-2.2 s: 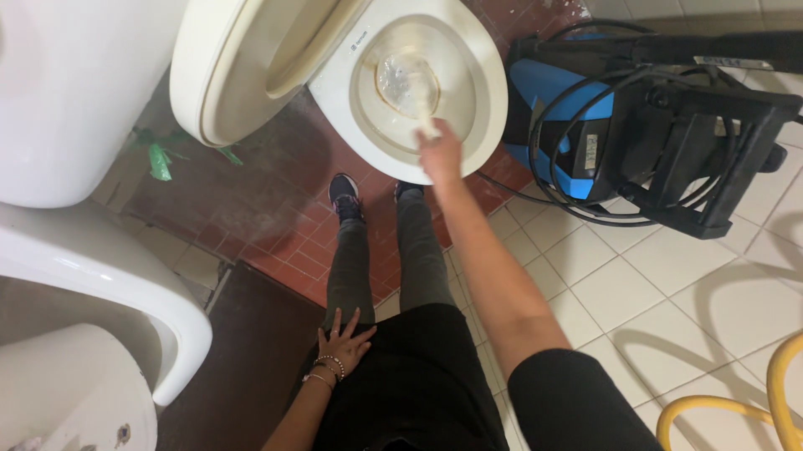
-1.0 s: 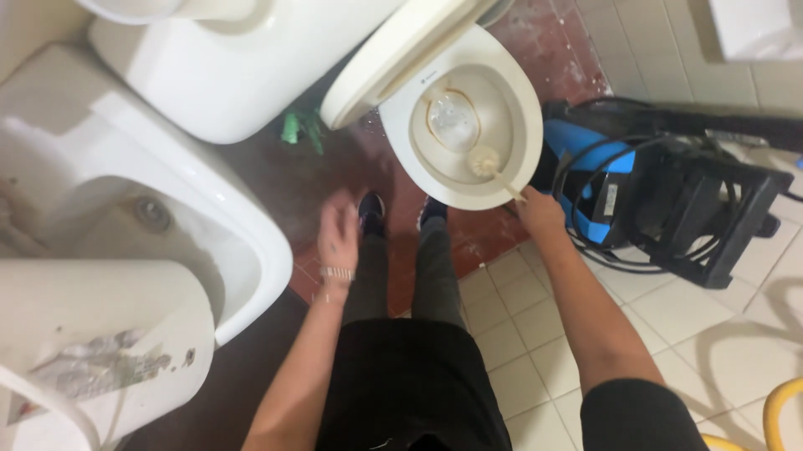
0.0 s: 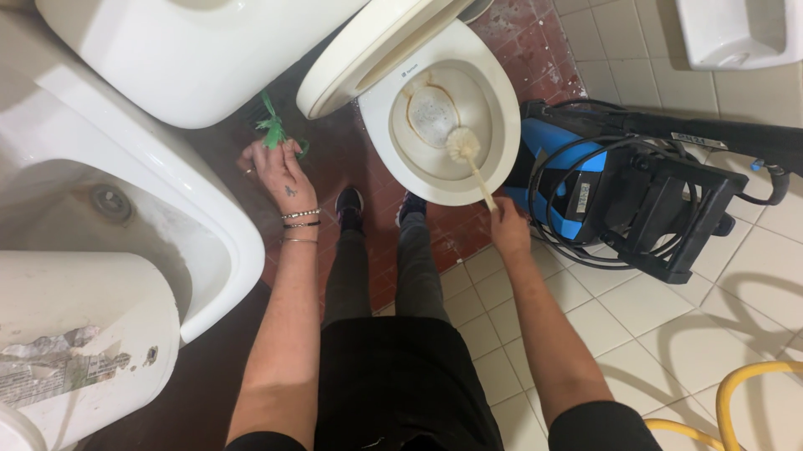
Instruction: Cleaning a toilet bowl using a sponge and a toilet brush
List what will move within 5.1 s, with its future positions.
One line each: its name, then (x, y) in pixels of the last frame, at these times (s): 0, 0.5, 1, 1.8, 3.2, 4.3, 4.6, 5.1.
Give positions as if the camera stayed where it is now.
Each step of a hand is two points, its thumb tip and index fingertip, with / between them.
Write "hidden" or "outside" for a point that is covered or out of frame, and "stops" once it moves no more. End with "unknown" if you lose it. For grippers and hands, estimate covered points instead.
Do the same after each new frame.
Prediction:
white toilet brush: (476, 173) (484, 161) (488, 150) (449, 126) (450, 112) (437, 118) (441, 168) (441, 118)
right hand: (494, 209)/(494, 200) (502, 194)/(503, 186) (503, 189)/(502, 178) (458, 148)/(456, 141) (470, 143)/(466, 137) (448, 151)/(449, 148) (471, 197)/(469, 185) (457, 147)/(458, 142)

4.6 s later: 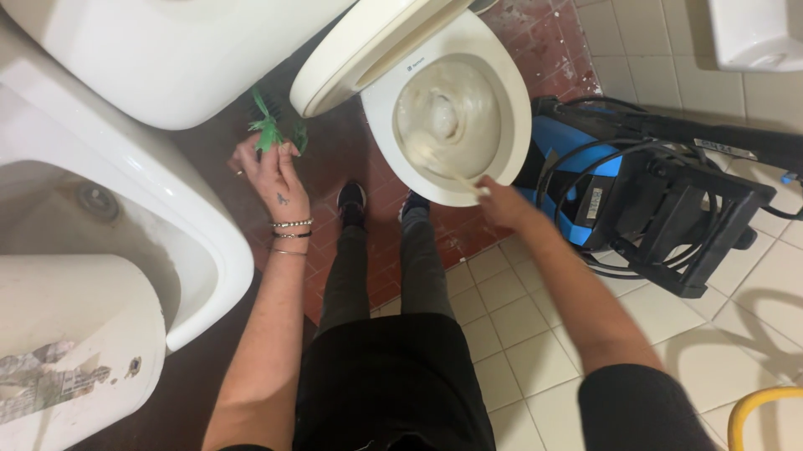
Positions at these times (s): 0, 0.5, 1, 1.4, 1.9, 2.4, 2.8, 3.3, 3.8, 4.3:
white toilet brush: (447, 169) (449, 117) (441, 122) (441, 154) (473, 160) (462, 139) (464, 145) (455, 147) (438, 131) (465, 163)
green plastic flush cord: (267, 130) (267, 133) (269, 131) (252, 115) stops
left hand: (281, 142)/(293, 160) (280, 145)/(292, 161) (282, 142)/(291, 159) (276, 153)/(252, 123) (374, 339)/(372, 317) (377, 345)/(378, 331) (377, 348)/(379, 331) (379, 347)/(380, 330) (376, 347)/(377, 331) (374, 342)/(376, 326)
right hand: (477, 200)/(476, 187) (464, 148)/(465, 143) (456, 148)/(458, 143) (452, 186)/(457, 183) (493, 189)/(489, 179) (487, 156)/(480, 145) (490, 156)/(483, 144) (478, 187)/(469, 168) (441, 161)/(446, 155) (486, 200)/(480, 191)

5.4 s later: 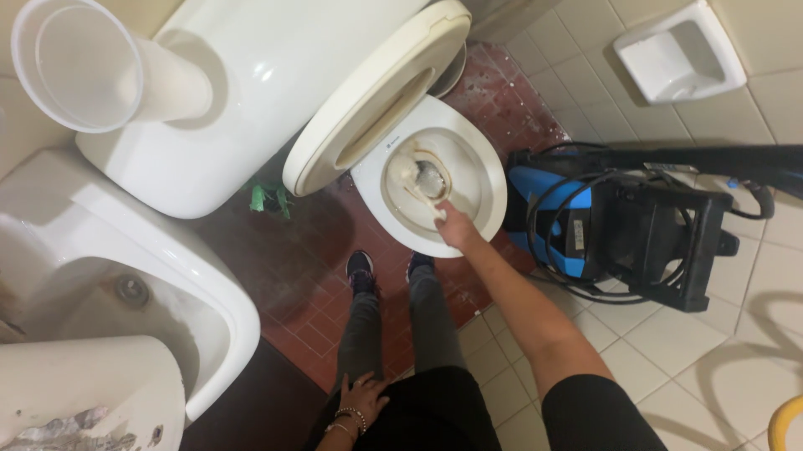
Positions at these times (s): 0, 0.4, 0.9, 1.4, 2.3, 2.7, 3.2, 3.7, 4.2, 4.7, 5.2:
white toilet brush: (419, 190) (461, 213) (448, 225) (431, 219) (428, 205) (422, 194) (433, 199) (451, 218) (449, 188) (434, 200) (463, 203)
right hand: (438, 221)/(437, 210) (473, 247)/(469, 231) (468, 244)/(459, 228) (452, 237)/(450, 228) (440, 219)/(439, 209) (441, 218)/(439, 208) (448, 219)/(444, 211) (470, 241)/(463, 223) (452, 214)/(450, 217) (435, 220)/(442, 211) (464, 230)/(458, 230)

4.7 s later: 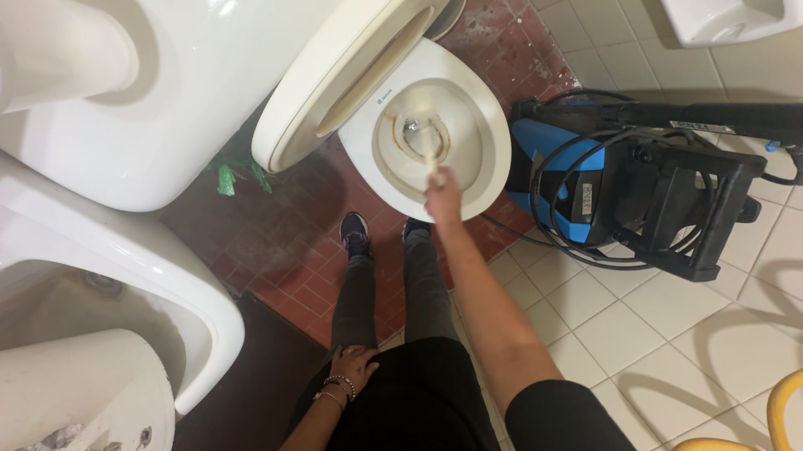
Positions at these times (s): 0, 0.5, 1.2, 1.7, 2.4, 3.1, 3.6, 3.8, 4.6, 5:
white toilet brush: (433, 159) (464, 162) (435, 139) (450, 138) (458, 151) stops
right hand: (434, 181)/(441, 171) (465, 191)/(459, 191) (433, 171)/(439, 178) (449, 172)/(449, 178) (453, 184)/(458, 198) (453, 185)/(457, 198) (454, 184)/(459, 197) (453, 184)/(457, 195) (460, 178)/(453, 189) (461, 179)/(453, 190)

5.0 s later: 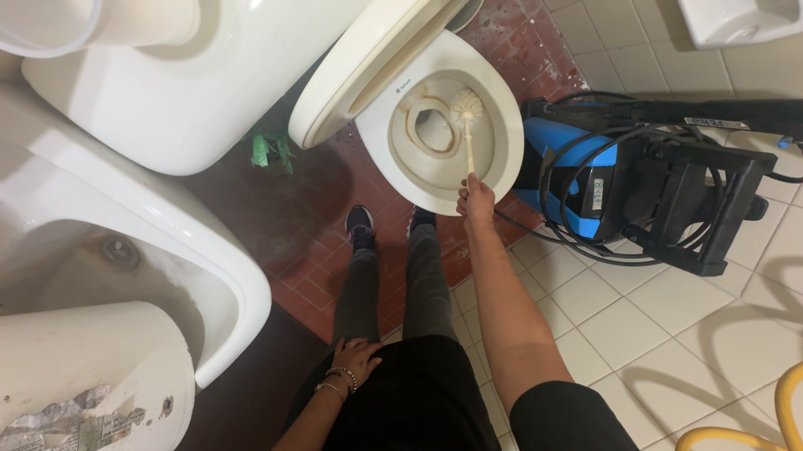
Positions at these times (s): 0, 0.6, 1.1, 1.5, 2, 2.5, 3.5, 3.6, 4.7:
white toilet brush: (469, 142) (469, 142) (469, 143) (468, 144) (468, 142) (434, 176) (423, 151) (428, 165) (494, 134)
left hand: (381, 358)/(384, 346) (382, 358)/(385, 346) (382, 358)/(385, 346) (382, 358)/(385, 346) (382, 358)/(385, 346) (384, 359)/(387, 344) (393, 357)/(394, 343) (394, 356)/(395, 342) (417, 342)/(419, 329)
right hand: (472, 173)/(464, 183) (470, 172)/(463, 183) (470, 172)/(463, 183) (470, 172)/(462, 183) (471, 172)/(462, 180) (450, 199)/(447, 184) (441, 184)/(441, 174) (449, 197)/(446, 187) (525, 159)/(515, 151)

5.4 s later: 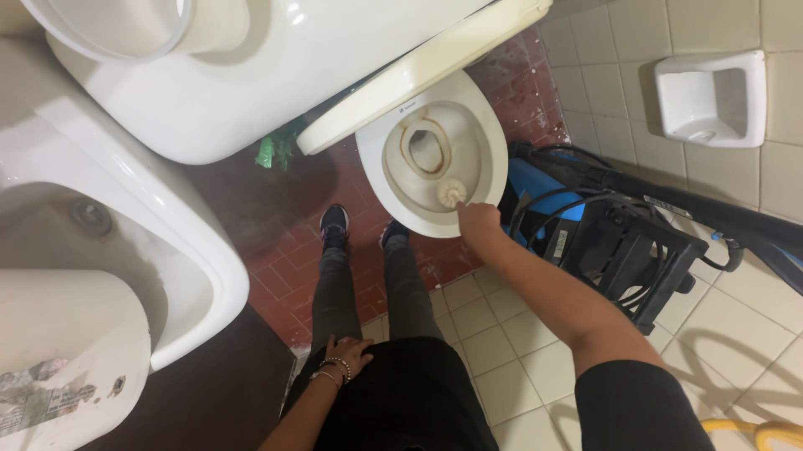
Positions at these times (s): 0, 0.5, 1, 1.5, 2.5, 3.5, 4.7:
white toilet brush: (457, 199) (439, 156) (446, 166) (454, 193) (480, 177) (595, 69) (655, 3)
left hand: (372, 354)/(375, 342) (370, 355)/(371, 341) (355, 346)/(358, 332) (346, 339)/(348, 327) (383, 312)/(381, 304) (382, 315)/(379, 306) (381, 307)/(378, 299)
right hand: (467, 224)/(459, 203) (454, 185)/(450, 167) (461, 195)/(458, 178) (474, 230)/(473, 219) (507, 227)/(507, 220) (589, 147)/(596, 134) (626, 76)/(631, 64)

